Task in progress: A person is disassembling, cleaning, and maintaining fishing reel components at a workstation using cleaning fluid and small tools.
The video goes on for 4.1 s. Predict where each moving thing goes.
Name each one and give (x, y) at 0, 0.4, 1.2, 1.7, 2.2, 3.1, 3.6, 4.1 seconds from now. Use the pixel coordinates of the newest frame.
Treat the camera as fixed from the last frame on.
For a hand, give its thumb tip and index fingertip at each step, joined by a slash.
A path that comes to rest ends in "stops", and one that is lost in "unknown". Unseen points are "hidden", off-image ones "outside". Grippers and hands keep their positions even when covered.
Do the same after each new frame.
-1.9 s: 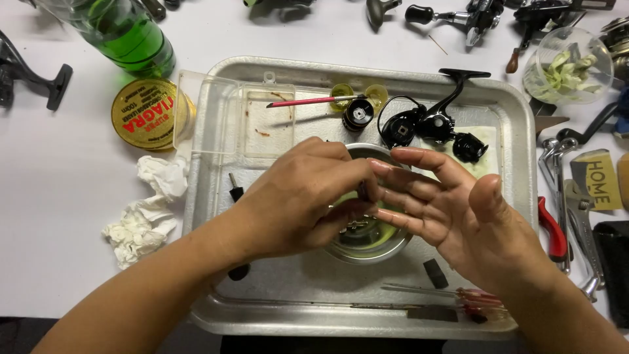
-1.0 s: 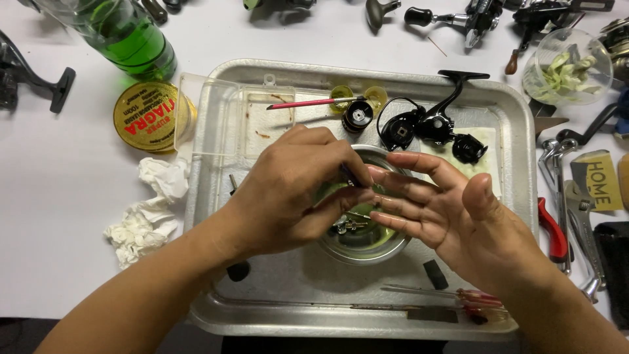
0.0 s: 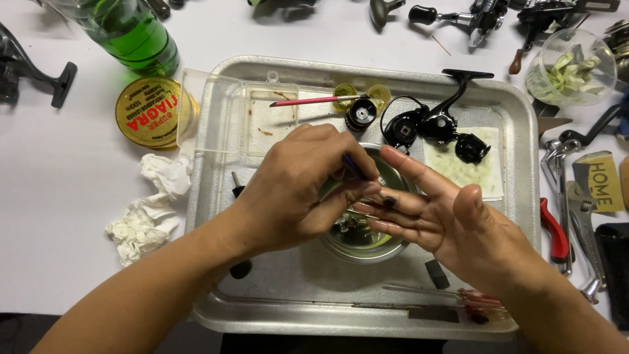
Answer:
blue-handled small brush: (362, 176) (348, 163) (338, 145) hidden hidden (395, 195) (399, 196) (401, 195)
thin steel reel shaft: (356, 213) (356, 213) (356, 213) (356, 213) (356, 213) (356, 213) (356, 213) (362, 196)
left hand: (375, 186)/(368, 175) (361, 172)/(352, 165) (352, 151)/(344, 144) (366, 186)/(357, 172) (381, 213)/(366, 186) (333, 190)/(334, 209) (335, 195)/(331, 205) (347, 194)/(348, 187)
right hand: (474, 191)/(385, 154) (474, 186)/(384, 164) (458, 191)/(373, 181) (390, 224)/(373, 178) (365, 200)/(371, 170) (385, 198)/(387, 190) (390, 204)/(395, 190) (388, 200)/(393, 192)

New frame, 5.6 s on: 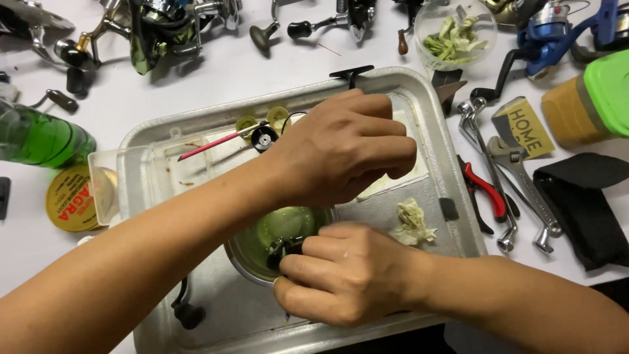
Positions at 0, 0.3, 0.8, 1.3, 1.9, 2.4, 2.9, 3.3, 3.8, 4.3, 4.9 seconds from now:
blue-handled small brush: hidden hidden (322, 224) (312, 213) (310, 212) (304, 212) (305, 211) (306, 215) (308, 208) stops
left hand: (399, 144)/(386, 168) (392, 142)/(382, 160) (290, 138)/(304, 138) (268, 196)/(264, 216) (263, 200)/(262, 221) (259, 211)/(266, 217) (266, 204)/(276, 203) (264, 209)/(274, 208) (267, 211)/(272, 216) stops
right hand: (280, 288)/(285, 282) (281, 279)/(295, 282) (305, 218)/(310, 220) (300, 214)/(307, 211) (303, 213)/(306, 209) (297, 215)/(302, 210) (292, 210)/(296, 207) (296, 217)/(297, 211) (300, 207)/(304, 204) stops

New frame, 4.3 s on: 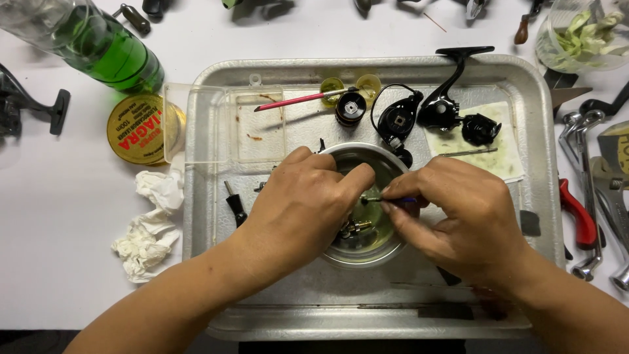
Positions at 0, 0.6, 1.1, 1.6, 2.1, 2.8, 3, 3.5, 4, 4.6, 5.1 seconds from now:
blue-handled small brush: (395, 200) (396, 197) (393, 206) (393, 203) (391, 214) (402, 199) (409, 194) (427, 198) (431, 216) (411, 199) (409, 201)
left hand: (339, 190)/(346, 193) (343, 191)/(348, 192) (349, 189)/(358, 186) (344, 189)/(350, 193) (353, 193)/(359, 189) (357, 199)/(369, 187) (360, 183)/(368, 185) (362, 201)/(366, 189) (350, 200)/(361, 192) (341, 189)/(339, 206) (346, 191)/(348, 204)
right hand: (387, 202)/(389, 196) (388, 197)/(394, 193) (380, 209)/(384, 201) (387, 206)/(389, 200) (376, 217)/(384, 213) (393, 199)/(398, 195) (397, 195)/(403, 190) (415, 193)/(427, 190) (412, 208)/(427, 208) (398, 199)/(409, 199) (398, 199)/(404, 199)

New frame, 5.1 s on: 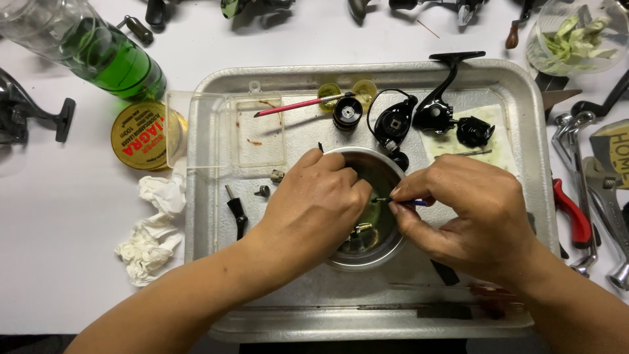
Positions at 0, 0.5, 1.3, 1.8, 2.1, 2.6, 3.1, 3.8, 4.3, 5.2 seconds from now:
blue-handled small brush: (404, 202) (407, 204) (409, 206) (409, 207) (403, 214) (400, 217) (398, 213) (374, 229) (384, 222) (400, 211)
left hand: (344, 194)/(345, 207) (368, 199)/(358, 202) (356, 202)/(359, 186) (347, 200)/(353, 188) (343, 204)/(352, 190) (338, 192)/(358, 186) (346, 191)/(362, 188) (349, 186)/(349, 172) (429, 160)/(455, 178) (384, 116)/(382, 92)
right hand: (393, 200)/(399, 200) (395, 203)/(404, 201) (394, 204)/(407, 202) (391, 206)/(405, 202) (390, 212)/(401, 213) (381, 219)/(395, 215) (385, 214)/(402, 215) (372, 246)/(374, 238) (397, 250)/(399, 261) (394, 218)/(395, 213)

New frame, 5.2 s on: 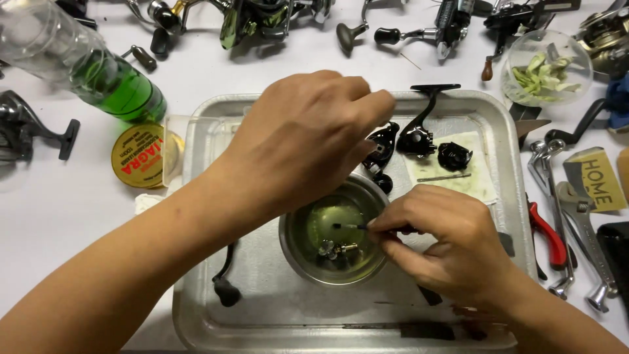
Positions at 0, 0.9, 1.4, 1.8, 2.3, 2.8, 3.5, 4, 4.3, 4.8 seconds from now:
blue-handled small brush: (378, 228) (373, 205) (390, 210) (390, 212) (374, 224) (375, 219) (377, 221) (380, 222) (377, 220) (364, 228)
brass pinion gear: (349, 247) (349, 247) (349, 237) (349, 227) (350, 213) (346, 217) (343, 219) (317, 246) (317, 246) hidden
small black bushing: hidden hidden hidden hidden (346, 208) (337, 217) (331, 219) (328, 208) (323, 213) (328, 222)
left hand: (364, 139)/(360, 118) (317, 232)/(310, 237) (331, 235)/(339, 243) (343, 231)/(339, 220) (343, 213)/(341, 213) (352, 230)/(338, 209) (335, 228)/(336, 215) (324, 221)/(329, 202) (322, 223)/(322, 206) (328, 231)/(327, 209)
right hand: (373, 234)/(373, 230) (390, 214)/(376, 203) (380, 212)/(375, 205) (380, 212)/(377, 205) (353, 224)/(366, 218) (353, 219)/(358, 211) (353, 219)/(361, 215) (354, 231)/(357, 217) (356, 232)/(359, 219) (363, 240)/(371, 236)

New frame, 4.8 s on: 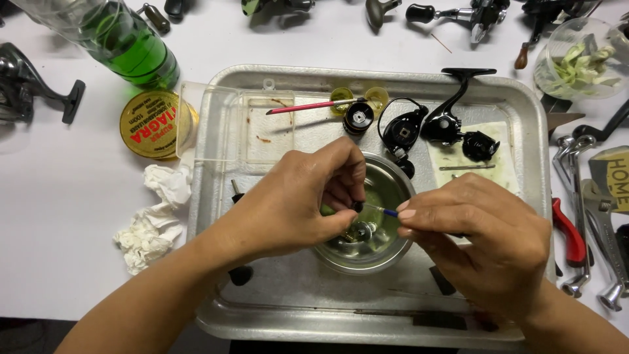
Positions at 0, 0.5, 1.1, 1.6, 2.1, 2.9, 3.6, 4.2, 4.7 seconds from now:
blue-handled small brush: (401, 214) (405, 200) (412, 222) (420, 227) (419, 227) (417, 228) (409, 204) (436, 213) (428, 219)
small black bushing: (357, 206) (356, 201) (364, 209) (364, 209) (375, 217) (394, 231) (368, 199) (370, 198) (375, 208)
left hand: (355, 216)/(358, 192) (357, 212)/(360, 193) (358, 220)/(364, 194) (362, 219)/(365, 197) (393, 233)/(368, 196) (388, 230)/(373, 194) (372, 215)/(373, 192) (366, 208)/(377, 190) (375, 220)/(378, 197)
right hand: (399, 227)/(409, 222) (392, 205)/(402, 198) (402, 222)/(412, 220) (412, 225)/(421, 224) (387, 223)/(394, 216) (390, 231)/(401, 222) (391, 204)/(391, 197) (430, 214)/(435, 205) (431, 219)/(437, 220)

